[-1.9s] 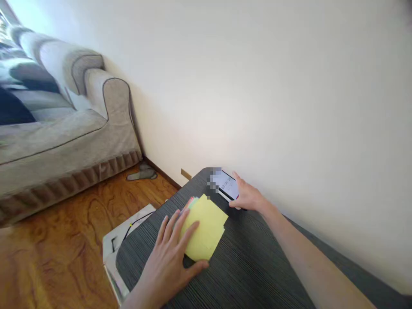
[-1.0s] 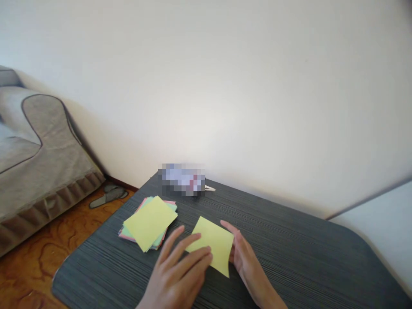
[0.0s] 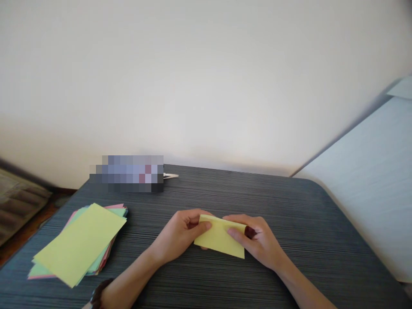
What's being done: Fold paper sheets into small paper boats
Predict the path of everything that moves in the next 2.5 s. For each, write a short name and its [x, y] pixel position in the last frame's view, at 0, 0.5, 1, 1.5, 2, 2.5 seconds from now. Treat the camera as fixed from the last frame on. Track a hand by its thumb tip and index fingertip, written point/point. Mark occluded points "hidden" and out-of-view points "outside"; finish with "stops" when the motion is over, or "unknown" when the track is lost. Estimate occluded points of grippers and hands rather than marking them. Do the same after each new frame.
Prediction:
right hand: [229, 231]/[221, 224] [234, 230]/[222, 223] [237, 240]/[221, 219] [230, 230]/[224, 217] [230, 231]/[224, 219] [228, 235]/[224, 219]

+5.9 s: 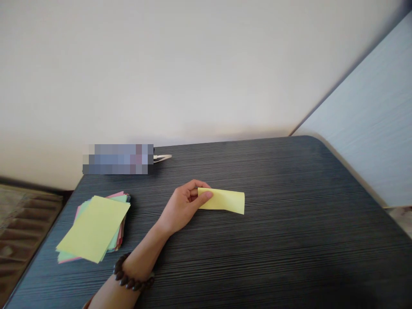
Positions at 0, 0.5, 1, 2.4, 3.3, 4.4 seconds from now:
left hand: [214, 194]/[211, 192] [214, 194]/[211, 192] [212, 191]/[210, 190] [215, 195]/[214, 198] [213, 192]/[215, 194] [216, 200]/[217, 203]

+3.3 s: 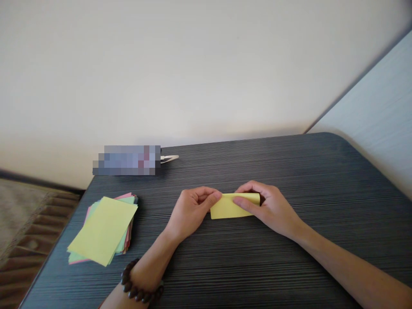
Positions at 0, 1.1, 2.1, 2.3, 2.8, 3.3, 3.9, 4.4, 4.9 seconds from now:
yellow paper sheet: [234, 205] [236, 211] [231, 217] [232, 218] [236, 219] [242, 215] [232, 216] [232, 219] [234, 214]
left hand: [222, 194]/[225, 196] [226, 203]/[227, 206] [227, 207]/[228, 211] [226, 211]/[226, 215] [222, 214]/[221, 218] [224, 209]/[222, 211] [228, 203]/[228, 208] [228, 206]/[229, 211] [220, 205]/[227, 206]
right hand: [237, 199]/[235, 199] [236, 203]/[235, 205] [238, 209]/[239, 213] [238, 211]/[239, 214] [242, 210]/[242, 213] [246, 204]/[247, 209] [243, 207]/[252, 215] [242, 209]/[245, 215] [246, 204]/[246, 210]

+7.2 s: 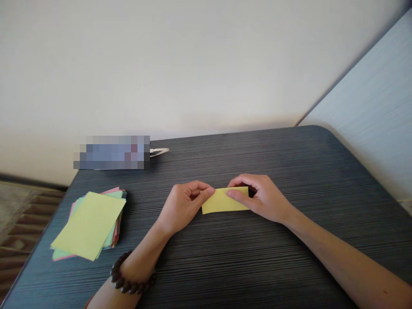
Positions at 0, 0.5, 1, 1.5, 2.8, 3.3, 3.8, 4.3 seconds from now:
left hand: [215, 191]/[215, 196] [213, 190]/[214, 195] [212, 195]/[218, 190] [218, 200]/[227, 191] [221, 207]/[226, 193] stops
right hand: [229, 193]/[229, 193] [232, 191]/[236, 197] [232, 193]/[237, 197] [236, 194]/[238, 186] [245, 205]/[232, 195] [248, 208]/[230, 201] stops

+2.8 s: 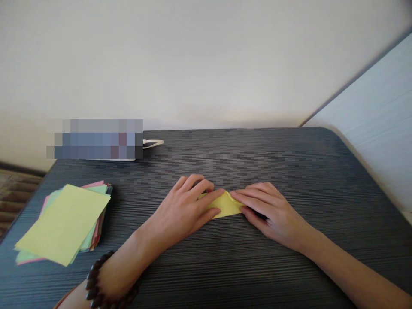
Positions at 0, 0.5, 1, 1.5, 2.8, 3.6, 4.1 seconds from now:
yellow paper sheet: [223, 204] [222, 205] [222, 205] [222, 205] [223, 204] [227, 193] [223, 186]
left hand: [219, 209]/[224, 193] [215, 209]/[226, 194] [215, 211]/[225, 193] [215, 209]/[226, 194] [215, 208]/[225, 196] [218, 206]/[217, 188] [221, 205]/[218, 194]
right hand: [244, 209]/[231, 197] [247, 211]/[228, 203] [247, 211]/[228, 204] [248, 212]/[228, 203] [253, 208]/[241, 206] [233, 222]/[229, 195] [239, 198]/[236, 197]

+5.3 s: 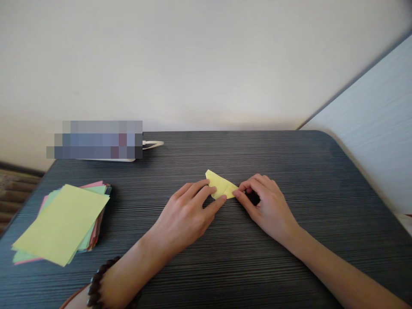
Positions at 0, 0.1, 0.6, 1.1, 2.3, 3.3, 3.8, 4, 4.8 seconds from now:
yellow paper sheet: [221, 185] [221, 185] [221, 186] [221, 187] [222, 188] [231, 193] stops
left hand: [214, 207]/[227, 199] [214, 208]/[227, 199] [217, 211]/[226, 200] [218, 212]/[224, 203] [220, 212]/[226, 202] [217, 218]/[231, 207] [221, 217]/[232, 207] [221, 219]/[231, 206] [224, 221]/[229, 208]
right hand: [236, 193]/[241, 194] [238, 193]/[241, 194] [238, 193]/[243, 195] [240, 191]/[242, 191] [239, 194]/[243, 189] [240, 196]/[230, 188] [239, 197]/[223, 187] stops

